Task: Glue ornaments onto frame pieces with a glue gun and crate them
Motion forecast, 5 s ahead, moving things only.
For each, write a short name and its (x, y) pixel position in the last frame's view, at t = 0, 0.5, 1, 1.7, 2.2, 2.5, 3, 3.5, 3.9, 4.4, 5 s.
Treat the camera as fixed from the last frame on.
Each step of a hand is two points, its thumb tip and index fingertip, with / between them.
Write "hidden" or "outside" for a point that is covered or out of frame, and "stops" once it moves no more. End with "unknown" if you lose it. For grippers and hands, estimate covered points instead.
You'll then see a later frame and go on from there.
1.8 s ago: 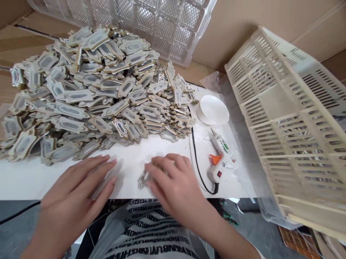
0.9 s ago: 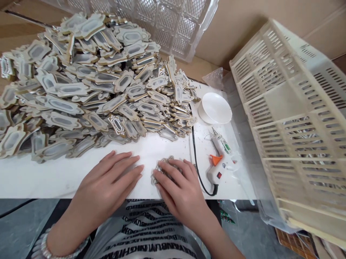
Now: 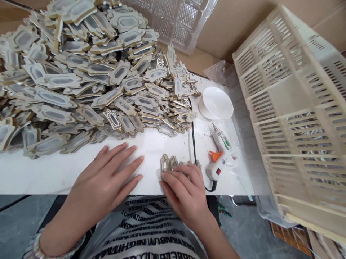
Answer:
ornate gold-edged frame piece: (165, 165) (168, 160) (160, 160) (144, 169) (144, 169) (145, 171) (147, 169) (147, 169) (148, 170) (146, 168) (147, 166)
ornate grey frame piece: (198, 166) (202, 173) stops
left hand: (138, 177)/(142, 160) (136, 173)/(142, 159) (133, 170)/(138, 160) (137, 164)/(140, 161) (139, 157)/(141, 161) (141, 159)/(141, 162) (141, 156)/(137, 164) (129, 153)/(131, 149) (91, 167)/(83, 158) (115, 173)/(99, 161) (101, 169)/(86, 164)
right hand: (164, 179)/(161, 177) (169, 175)/(163, 172) (161, 179)/(153, 173) (145, 185)/(145, 166) (142, 177)/(145, 161) (139, 183)/(145, 159) (145, 182)/(151, 154) (154, 177)/(153, 157) (149, 178)/(151, 157) (149, 172)/(141, 158) (142, 178)/(137, 166)

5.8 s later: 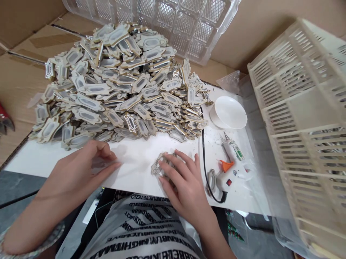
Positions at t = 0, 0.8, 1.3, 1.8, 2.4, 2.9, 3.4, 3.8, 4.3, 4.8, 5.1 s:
ornate gold-edged frame piece: (158, 165) hidden hidden hidden (169, 163) stops
small translucent plastic inserts: hidden (109, 157) (122, 163) (111, 165) (150, 168) (178, 191) (184, 193) (182, 195) (177, 198) (174, 199) (171, 198)
left hand: (121, 158)/(107, 157) (107, 162)/(90, 147) (118, 166)/(110, 158) (120, 161)/(106, 150) (164, 170)/(149, 172) (184, 202)/(166, 191) (184, 196)/(171, 188) (186, 197)/(177, 168) (184, 203)/(177, 173) (173, 207)/(153, 186) (178, 213)/(146, 181)
right hand: (164, 175)/(158, 166) (147, 171)/(141, 164) (135, 152)/(128, 156) (121, 168)/(119, 162) (150, 181)/(158, 180) (164, 213)/(163, 178) (173, 205)/(165, 188) (177, 189)/(176, 186) (178, 191)/(173, 189) (178, 193)/(170, 188) (180, 196)/(170, 187)

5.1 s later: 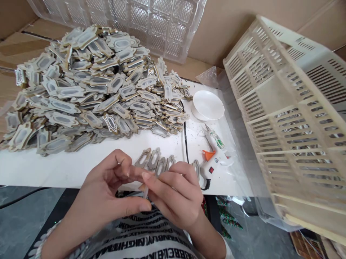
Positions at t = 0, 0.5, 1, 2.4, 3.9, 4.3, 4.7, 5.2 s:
small translucent plastic inserts: (145, 189) (151, 182) (148, 179) (159, 186) (151, 181) (145, 175) (144, 178) (138, 173)
left hand: (152, 202)/(122, 177) (153, 190)/(132, 187) (150, 186)/(142, 174) (159, 190)/(161, 195) (149, 184)/(154, 183) (143, 177)/(146, 175) (145, 180)/(146, 179) (140, 175)/(140, 173)
right hand: (152, 185)/(143, 179) (150, 181)/(147, 171) (144, 180)/(145, 171) (168, 181)/(165, 186) (158, 176)/(158, 181) (162, 170)/(160, 177) (163, 168)/(161, 174) (158, 167)/(162, 171)

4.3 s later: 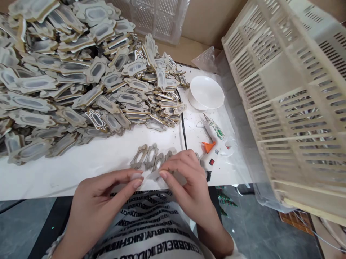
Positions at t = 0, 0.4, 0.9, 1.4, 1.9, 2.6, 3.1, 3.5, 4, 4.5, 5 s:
ornate grey frame piece: (158, 163) (158, 163) (157, 169) (157, 169) (156, 168) stops
small translucent plastic inserts: (142, 176) (141, 179) (133, 175) (135, 173) (136, 174) (130, 172) (129, 171) (135, 181) (138, 181) (141, 180) (145, 179)
left hand: (139, 178)/(142, 176) (142, 181)/(143, 180) (135, 176)/(135, 174) (137, 176)/(137, 174) (139, 177)/(139, 176) (134, 176)/(134, 173) (132, 174)/(133, 171) (136, 182)/(139, 181) (144, 190)/(147, 191) (155, 186)/(163, 191) (144, 178)/(150, 176)
right hand: (160, 170)/(157, 177) (161, 167)/(159, 173) (156, 165)/(160, 169) (153, 166)/(160, 159) (155, 164)/(158, 167) (149, 151)/(153, 157) (146, 160)/(148, 155) (143, 164)/(147, 146) (158, 156)/(151, 152) (160, 165)/(149, 159) (142, 172)/(145, 176)

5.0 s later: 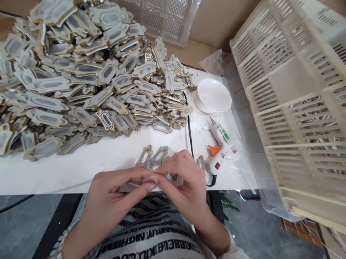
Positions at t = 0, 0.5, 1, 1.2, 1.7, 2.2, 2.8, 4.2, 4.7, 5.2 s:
white glue gun with orange trigger: (224, 145) (224, 145) (224, 145) (224, 145) (224, 145) (225, 143) (231, 142) (277, 144) (273, 145) (273, 146)
left hand: (151, 179)/(157, 177) (118, 170)/(121, 167) unknown
right hand: (151, 173)/(153, 177) (152, 149)/(153, 160) (142, 154)/(147, 157) (147, 150)/(153, 152) (224, 158)/(237, 155) (211, 154)/(231, 156) (223, 151)/(241, 155) (246, 157)/(245, 147) (244, 156)/(243, 148) (242, 155)/(242, 147)

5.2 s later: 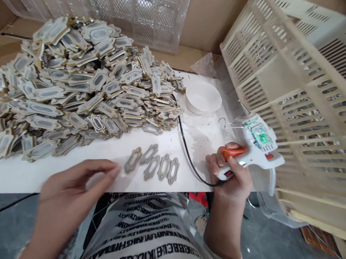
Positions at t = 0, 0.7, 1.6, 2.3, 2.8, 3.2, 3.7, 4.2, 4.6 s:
white glue gun with orange trigger: (256, 145) (251, 145) (248, 143) (247, 143) (247, 144) (246, 145) (247, 151) (223, 190) (193, 191)
ornate gold-edged frame piece: (133, 160) (133, 160) (133, 160) (133, 160) (133, 160) (133, 160) (132, 159) (132, 153) (138, 151)
right hand: (226, 155)/(228, 147) (221, 154)/(221, 147) (220, 154)/(218, 147) (220, 153)/(216, 149) (216, 155)/(220, 149) (217, 155)/(219, 149) (216, 159)/(218, 151) (194, 179)/(195, 179) (190, 172)/(184, 177)

